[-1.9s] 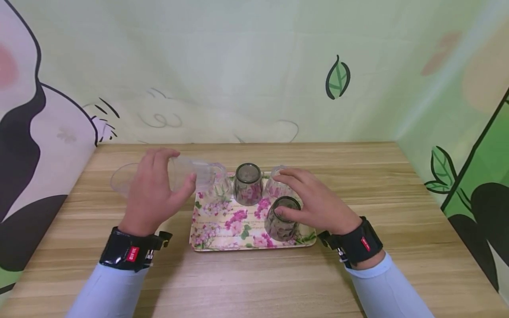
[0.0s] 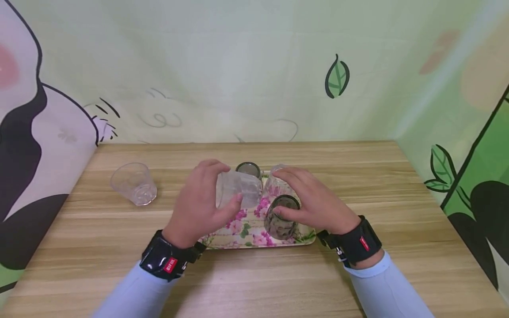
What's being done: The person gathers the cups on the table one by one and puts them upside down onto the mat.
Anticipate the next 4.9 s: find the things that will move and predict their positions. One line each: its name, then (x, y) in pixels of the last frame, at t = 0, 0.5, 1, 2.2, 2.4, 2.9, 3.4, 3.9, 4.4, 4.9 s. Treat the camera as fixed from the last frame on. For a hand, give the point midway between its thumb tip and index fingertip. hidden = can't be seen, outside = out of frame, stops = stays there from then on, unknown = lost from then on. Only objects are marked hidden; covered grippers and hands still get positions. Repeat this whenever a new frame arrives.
clear faceted glass cup: (239, 190) (250, 193) (259, 193) (259, 195) (258, 194) (257, 194) (254, 195) (254, 201) (252, 209) (248, 213)
left hand: (232, 180) (244, 184) (251, 184) (252, 185) (252, 184) (250, 183) (235, 172) (232, 170) stops
right hand: (269, 189) (270, 189) (268, 190) (264, 194) (264, 193) (265, 192) (266, 191) (253, 195) (247, 199) (243, 201)

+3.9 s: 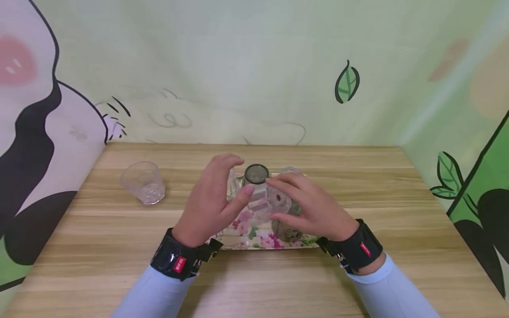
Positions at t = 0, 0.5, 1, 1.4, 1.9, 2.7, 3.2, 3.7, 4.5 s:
clear faceted glass cup: (266, 202) (264, 210) (260, 214) stops
left hand: (245, 171) (243, 169) (243, 169) (242, 170) (244, 170) (248, 172) (250, 172) (252, 173) (255, 177)
right hand: (265, 197) (257, 201) (253, 202) (251, 206) (249, 208) (253, 201) (267, 191) (273, 181) (277, 179)

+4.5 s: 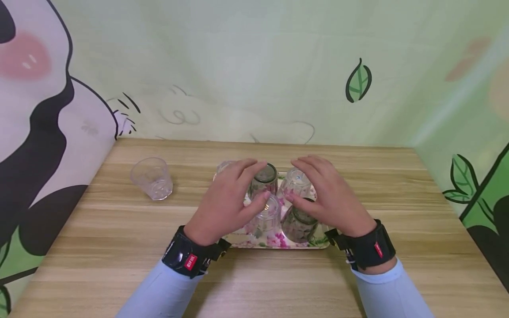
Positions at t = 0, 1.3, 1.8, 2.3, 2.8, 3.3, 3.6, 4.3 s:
left hand: (263, 176) (252, 173) (229, 169) (213, 168) (195, 167) (184, 165) (179, 164) (175, 163)

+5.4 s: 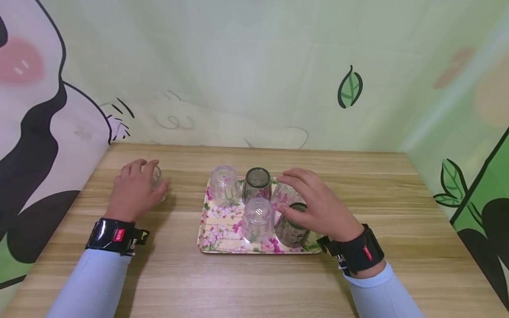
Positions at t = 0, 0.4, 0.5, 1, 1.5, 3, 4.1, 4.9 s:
clear faceted glass cup: (147, 182) (147, 184) (147, 185) (147, 186) (149, 185) (192, 182) (222, 190) (243, 203)
left hand: (167, 170) (166, 172) (166, 172) (164, 174) (162, 172) (192, 169) (217, 178) (233, 189)
right hand: (275, 191) (273, 192) (273, 192) (273, 192) (271, 193) (271, 193) (270, 193) (263, 198)

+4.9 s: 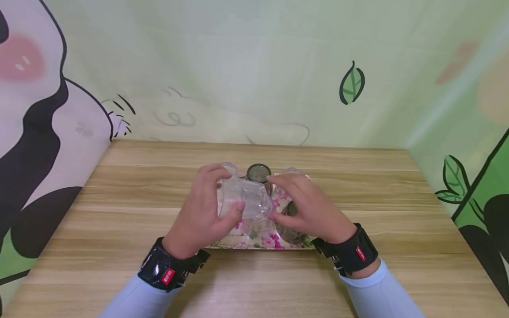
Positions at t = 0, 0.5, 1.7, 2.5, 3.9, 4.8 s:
clear faceted glass cup: (244, 199) (251, 202) (252, 204) (244, 201) (228, 214) hidden
left hand: (235, 186) (242, 191) (245, 194) (230, 183) (223, 173) unknown
right hand: (264, 195) (259, 200) (256, 203) (253, 202) (224, 207) unknown

